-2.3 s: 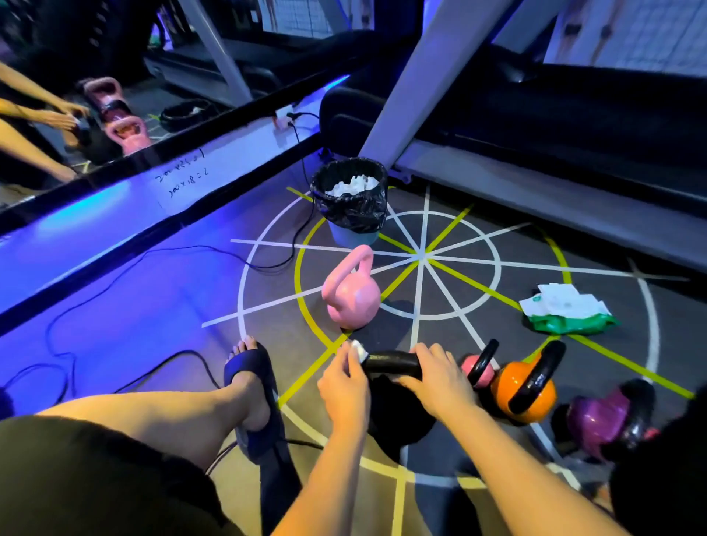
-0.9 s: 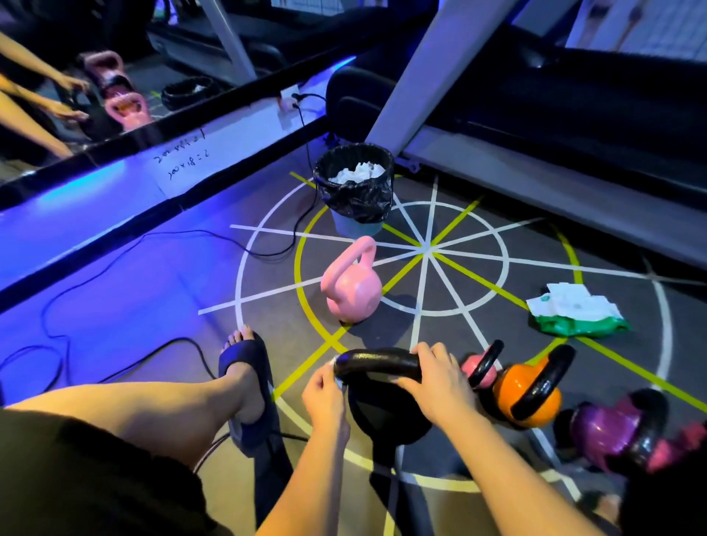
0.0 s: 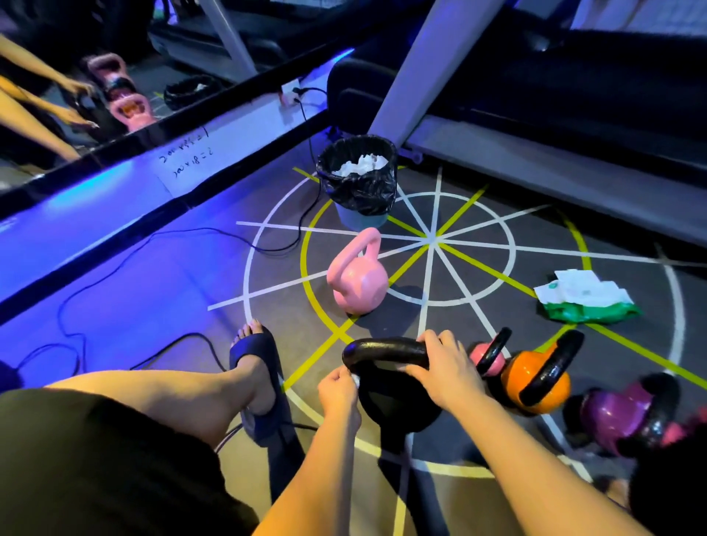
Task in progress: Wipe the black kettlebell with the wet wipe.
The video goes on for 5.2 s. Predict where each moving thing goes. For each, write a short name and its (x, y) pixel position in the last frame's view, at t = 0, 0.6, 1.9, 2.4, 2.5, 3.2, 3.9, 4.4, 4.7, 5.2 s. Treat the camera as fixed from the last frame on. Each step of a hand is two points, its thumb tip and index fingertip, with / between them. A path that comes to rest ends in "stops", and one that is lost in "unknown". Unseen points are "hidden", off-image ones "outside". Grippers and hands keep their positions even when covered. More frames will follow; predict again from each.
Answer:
black kettlebell: (395, 389) (408, 398) (411, 388) (406, 381) stops
white wet wipe: (355, 379) (409, 337) (409, 379) (418, 377) (422, 378) (429, 374) (430, 377) (430, 376) (430, 376) (411, 363)
left hand: (353, 379)/(349, 380) (390, 329)/(402, 324) (404, 389)/(407, 397) (425, 384)/(432, 387) (432, 406)/(436, 391) (438, 395)/(441, 402) (431, 382)/(438, 379) (435, 384)/(447, 386) (434, 378)/(439, 377) (411, 372)/(411, 368)
right hand: (399, 364)/(417, 344) (410, 367)/(423, 343) (470, 363)/(455, 339) (462, 363)/(440, 355) (465, 366)/(439, 353) (471, 371)/(448, 344) (471, 370)/(451, 365) (464, 365)/(453, 366) (466, 373)/(455, 370) (469, 367)/(448, 365)

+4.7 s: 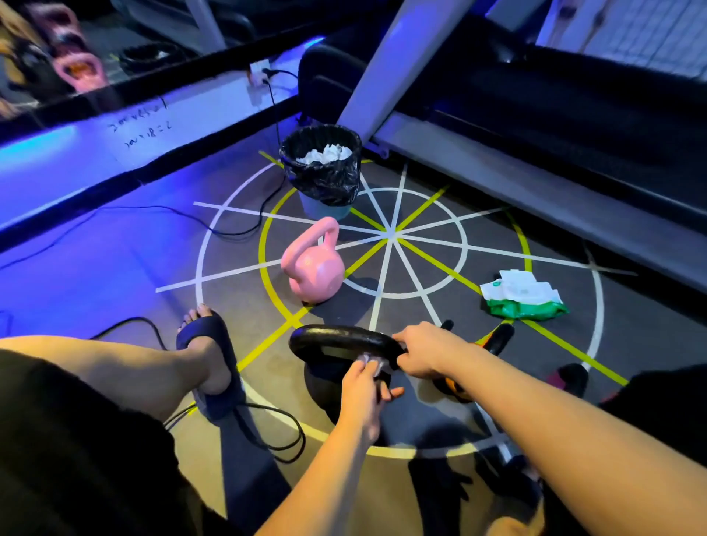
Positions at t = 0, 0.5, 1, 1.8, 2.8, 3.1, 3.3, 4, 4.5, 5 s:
white wet wipe: (371, 362) (354, 349) (347, 357) (369, 362) (319, 353) (333, 352) (335, 354) (312, 354) (308, 354) (322, 355)
left hand: (375, 364)/(380, 363) (354, 358)/(353, 354) (343, 359)/(341, 353) (370, 364)/(371, 349) (318, 360)/(320, 348) (335, 360)/(323, 349) (328, 356)/(311, 344) (307, 367)/(304, 350) (306, 359)/(302, 350) (318, 368)/(325, 358)
right hand: (404, 359)/(395, 357) (407, 353)/(390, 352) (400, 354)/(395, 354) (413, 354)/(393, 350) (413, 357)/(399, 358) (398, 353)/(378, 338) (371, 355)/(357, 323) (367, 353)/(358, 326) (367, 353)/(357, 316) (366, 352)/(358, 310)

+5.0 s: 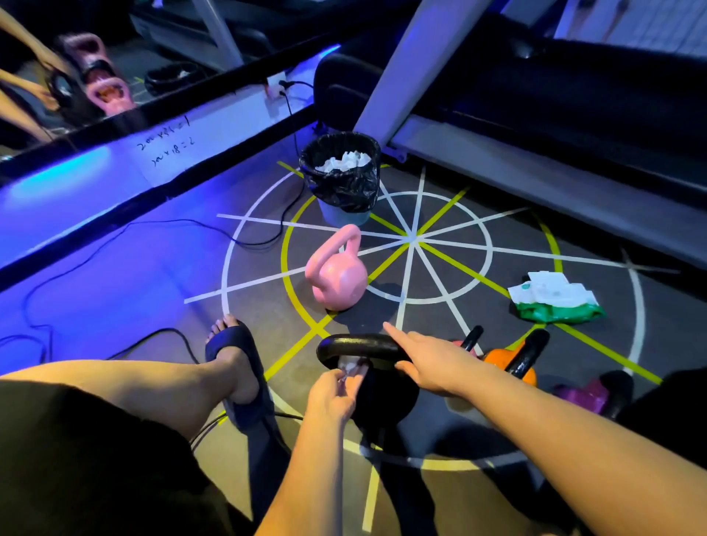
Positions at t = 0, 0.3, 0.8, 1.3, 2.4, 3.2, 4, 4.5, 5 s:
black kettlebell: (374, 382) (375, 382) (377, 382) (376, 384) (386, 384) (384, 377) (376, 378) (385, 386) (395, 384)
white wet wipe: (350, 365) (341, 366) (346, 366) (339, 364) (388, 324) (393, 324) (397, 333) (410, 379) (427, 361)
left hand: (347, 378)/(353, 368) (332, 362)/(332, 359) (345, 378)/(347, 366) (335, 367)/(335, 365) (376, 317)/(362, 288) (347, 310)/(312, 357) (365, 329)/(321, 364) (407, 339)/(366, 314) (402, 318)/(374, 314)
right hand: (396, 362)/(385, 318) (396, 362)/(384, 320) (399, 362)/(387, 317) (400, 362)/(388, 316) (381, 325)/(373, 303) (401, 317)/(401, 326) (406, 325)/(401, 343) (414, 370)/(402, 391) (440, 363)/(432, 370)

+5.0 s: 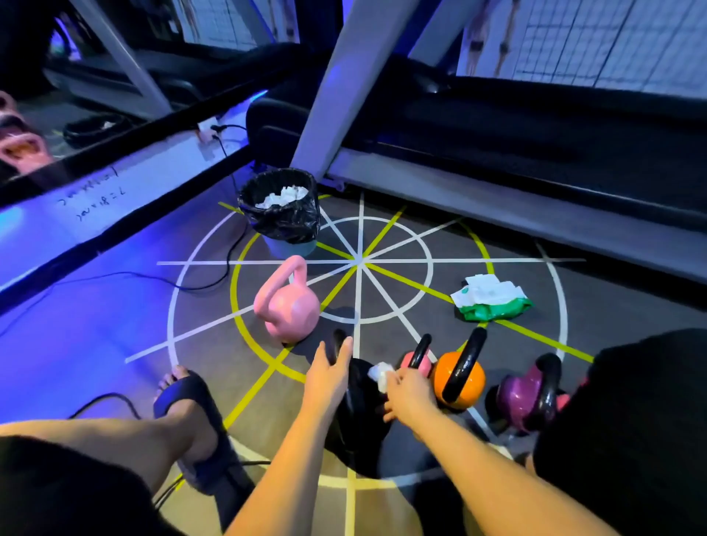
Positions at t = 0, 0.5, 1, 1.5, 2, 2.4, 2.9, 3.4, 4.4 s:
black kettlebell: (353, 404) (353, 398) (346, 388) (344, 390) (345, 391) (345, 392) (347, 393) stops
white wet wipe: (381, 376) (381, 358) (366, 354) (353, 340) (349, 331) (349, 338) (344, 349) (349, 357) (347, 363)
left hand: (349, 338)/(325, 339) (343, 337)/(328, 334) (336, 336)/(327, 327) (336, 337)/(328, 329) (336, 337)/(329, 329) (337, 336)/(331, 329) (333, 334)/(336, 332) (327, 336)/(336, 335) (332, 336)/(339, 343)
right hand: (393, 375)/(387, 384) (384, 356)/(376, 349) (354, 355)/(348, 355) (354, 348)/(347, 336) (351, 340)/(347, 326) (352, 342)/(350, 333) (349, 346)/(344, 346) (352, 354)/(348, 353) (349, 356)/(337, 380)

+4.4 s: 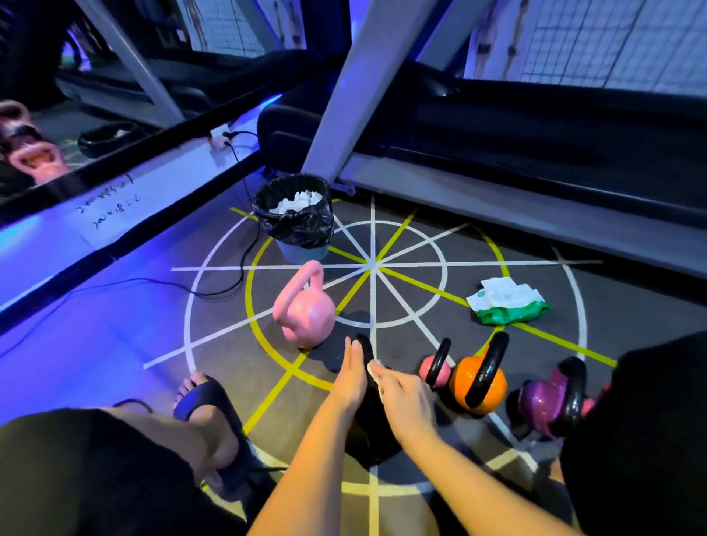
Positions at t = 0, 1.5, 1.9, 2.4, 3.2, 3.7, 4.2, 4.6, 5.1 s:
black kettlebell: (371, 402) (373, 409) (373, 411) (374, 410) (373, 410) (375, 410) (369, 426) stops
white wet wipe: (374, 369) (387, 409) (388, 412) (392, 430) (390, 430) (392, 428) (366, 395) (375, 387) (309, 327)
left hand: (354, 342)/(358, 348) (367, 365)/(385, 382) (367, 365)/(384, 384) (366, 365)/(386, 384) (369, 364)/(386, 384) (368, 365)/(387, 386) (376, 372)/(385, 394) (364, 347)/(378, 358) (293, 321)/(294, 327)
right hand: (375, 362)/(365, 386) (390, 438)/(385, 401) (391, 443)/(386, 408) (395, 454)/(391, 425) (402, 450)/(386, 442) (396, 454)/(391, 431) (386, 409)/(367, 382) (391, 395)/(392, 380) (341, 330)/(337, 315)

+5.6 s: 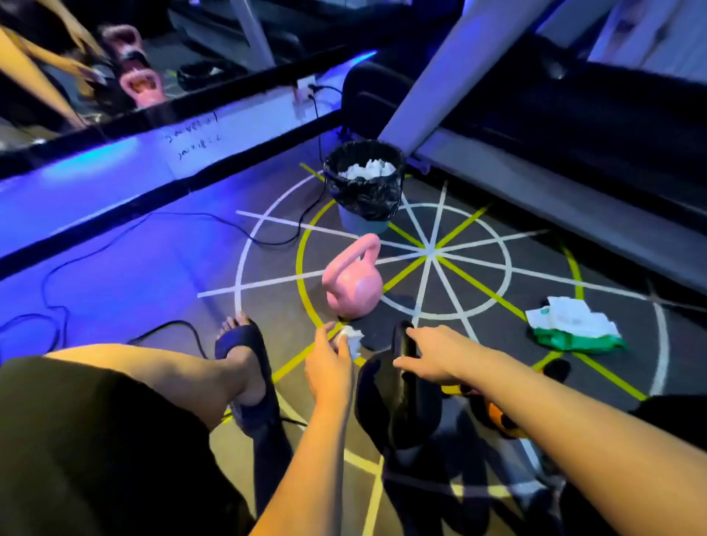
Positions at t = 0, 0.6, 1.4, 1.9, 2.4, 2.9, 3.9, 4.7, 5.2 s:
black kettlebell: (402, 392) (404, 380) (413, 393) (411, 399) (414, 402) (417, 408) (414, 399) (409, 400) (407, 396)
white wet wipe: (350, 340) (391, 344) (400, 319) (395, 317) (397, 327) (397, 342) (390, 357) (389, 382) (383, 416)
left hand: (343, 341)/(339, 331) (390, 349)/(396, 346) (399, 320)/(407, 317) (398, 324)/(405, 316) (394, 337)/(403, 324) (399, 362)/(407, 345) (395, 367)/(405, 365) (383, 383)/(398, 388) (379, 411)/(389, 410)
right hand: (395, 358)/(411, 337) (397, 358)/(410, 320) (400, 362)/(412, 323) (398, 370)/(407, 372) (406, 366)/(409, 373) (403, 363)/(413, 370) (404, 387)/(408, 371) (406, 381)/(409, 367) (405, 376)/(412, 355)

